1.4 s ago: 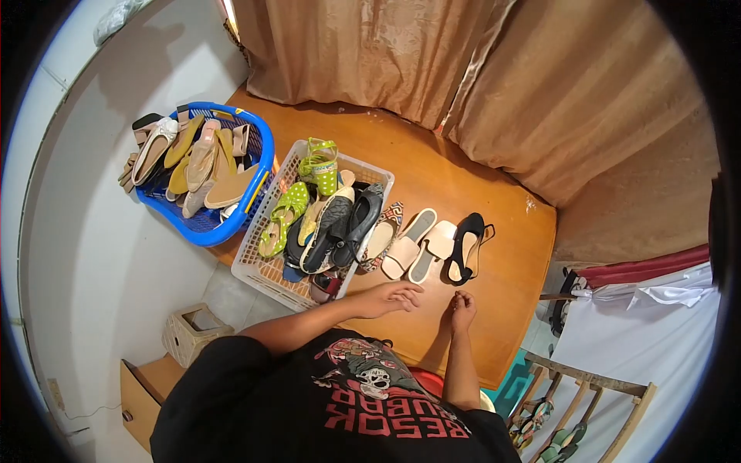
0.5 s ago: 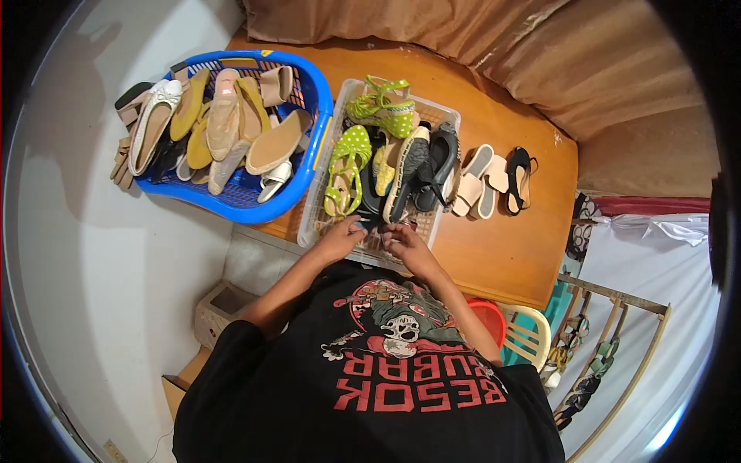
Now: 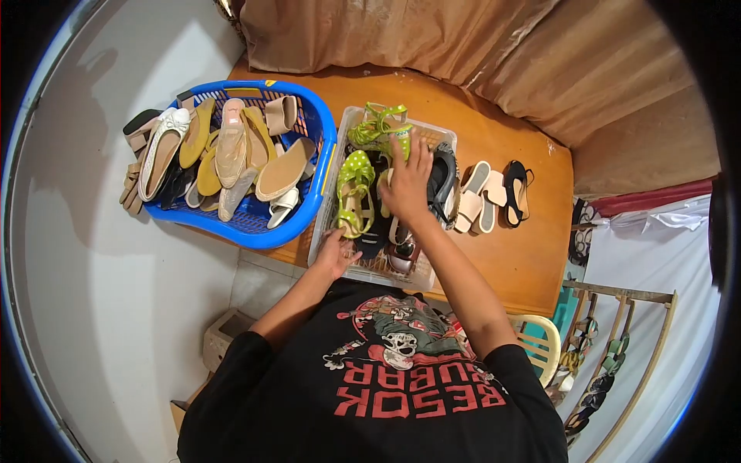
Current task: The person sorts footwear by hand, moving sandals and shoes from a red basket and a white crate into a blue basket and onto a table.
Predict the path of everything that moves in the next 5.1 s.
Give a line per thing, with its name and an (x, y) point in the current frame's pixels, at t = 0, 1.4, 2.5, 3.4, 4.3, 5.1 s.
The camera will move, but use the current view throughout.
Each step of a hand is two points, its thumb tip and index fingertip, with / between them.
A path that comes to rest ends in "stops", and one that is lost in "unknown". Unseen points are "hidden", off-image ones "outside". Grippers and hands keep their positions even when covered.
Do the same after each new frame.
green polka-dot wedge sandal: (354, 193) (407, 205) (554, 239) (535, 198) stops
green polka-dot wedge sandal: (381, 131) (449, 197) (552, 246) (552, 216) stops
left hand: (342, 225)/(346, 229) (398, 254)/(400, 237) (542, 254)/(537, 258) (535, 221)/(523, 208) (458, 243)/(460, 231) (406, 241)/(390, 234)
right hand: (387, 178)/(393, 140) (465, 235)/(476, 222) (547, 262)/(550, 261) (548, 235)/(558, 226) (521, 262)/(524, 255) (427, 219)/(453, 200)

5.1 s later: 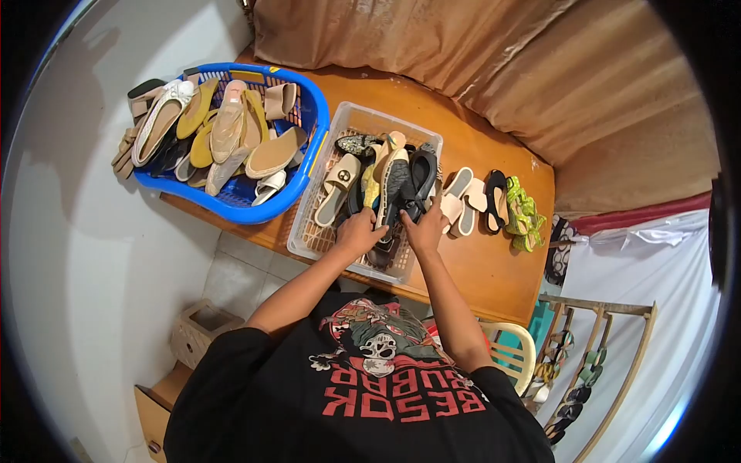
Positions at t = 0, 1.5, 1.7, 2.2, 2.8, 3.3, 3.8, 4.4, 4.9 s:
black espadrille mule with cream toe: (393, 191) (393, 214) (413, 212) (486, 260) (531, 276) (534, 246) (531, 254) stops
dark gray slingback flat: (419, 183) (425, 214) (448, 214) (495, 270) (541, 280) (540, 255) stops
left hand: (385, 231)/(371, 224) (381, 245)/(377, 220) (394, 247)/(393, 220) (463, 278)/(472, 257) (523, 289)/(524, 278) (530, 277)/(524, 251) (503, 297)/(504, 285) (378, 222)/(381, 212) (377, 199)/(362, 180)
right hand: (408, 212)/(435, 196) (423, 236)/(434, 230) (447, 247)/(451, 239) (473, 292)/(479, 284) (529, 293)/(533, 292) (528, 279)/(535, 271) (527, 283)/(538, 279) (437, 252)/(437, 245) (385, 232)/(393, 201)

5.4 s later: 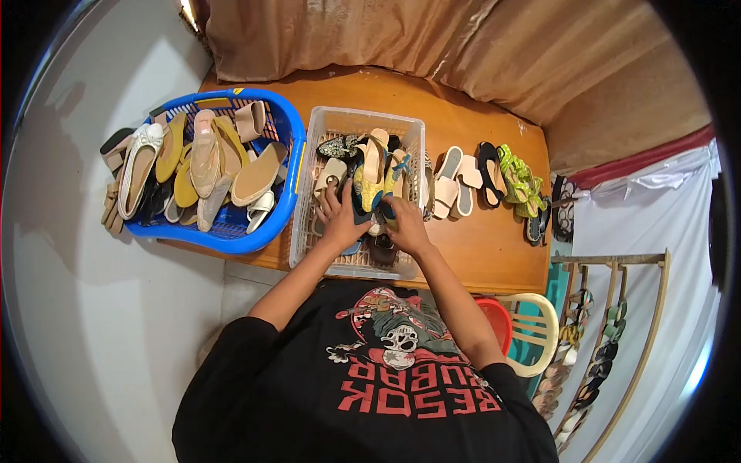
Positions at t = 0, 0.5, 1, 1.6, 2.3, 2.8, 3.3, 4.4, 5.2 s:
yellow and blue slingback heel: (372, 170) (376, 179) (380, 183) (412, 179) (367, 182) (378, 191) (491, 241) (505, 237) (505, 237)
yellow and blue slingback heel: (395, 183) (397, 175) (402, 184) (421, 200) (402, 205) (447, 208) (507, 253) (515, 248) (515, 248)
black flip-flop: (360, 197) (358, 177) (354, 192) (382, 170) (382, 189) (381, 201) (382, 184) (382, 184) (365, 186)
left hand: (369, 224)/(349, 182) (365, 225)/(371, 186) (369, 240)/(358, 186) (411, 246)/(411, 185) (361, 219)/(337, 200) (354, 213)/(352, 197) (480, 255)/(474, 235) (495, 261)/(496, 244) (362, 220)/(355, 219)
right hand: (388, 226)/(387, 197) (381, 216)/(379, 190) (365, 233)/(385, 201) (401, 243)/(416, 206) (397, 250)/(399, 197) (455, 235)/(464, 205) (489, 273)/(498, 262) (503, 255)/(513, 239) (375, 225)/(384, 214)

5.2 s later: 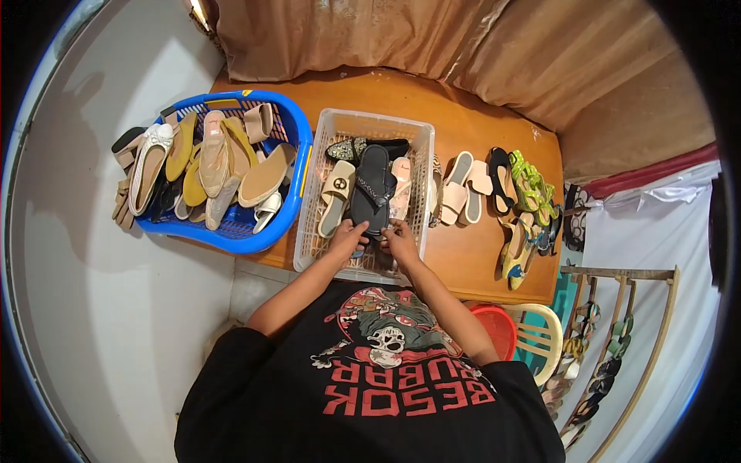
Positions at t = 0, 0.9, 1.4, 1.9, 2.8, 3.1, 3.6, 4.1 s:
black flip-flop: (372, 190) (348, 181) (382, 232) (390, 222) (383, 226) hidden hidden hidden
pink sandal with flower decoration: (399, 191) (442, 182) (403, 201) (420, 185) (403, 194) (397, 201) stops
left hand: (367, 224)/(361, 223) (338, 214)/(333, 202) (367, 250)/(363, 235) (378, 254)/(393, 220) (342, 250)/(348, 225) (346, 213)/(335, 184) (344, 200)/(340, 177) (347, 231)/(344, 222)
right hand: (380, 229)/(390, 218) (438, 228)/(443, 221) (419, 234)/(424, 229) (433, 217)/(440, 212) (416, 226)/(421, 217) (386, 242)/(399, 219) (389, 255)/(388, 230) (387, 254)/(392, 239)

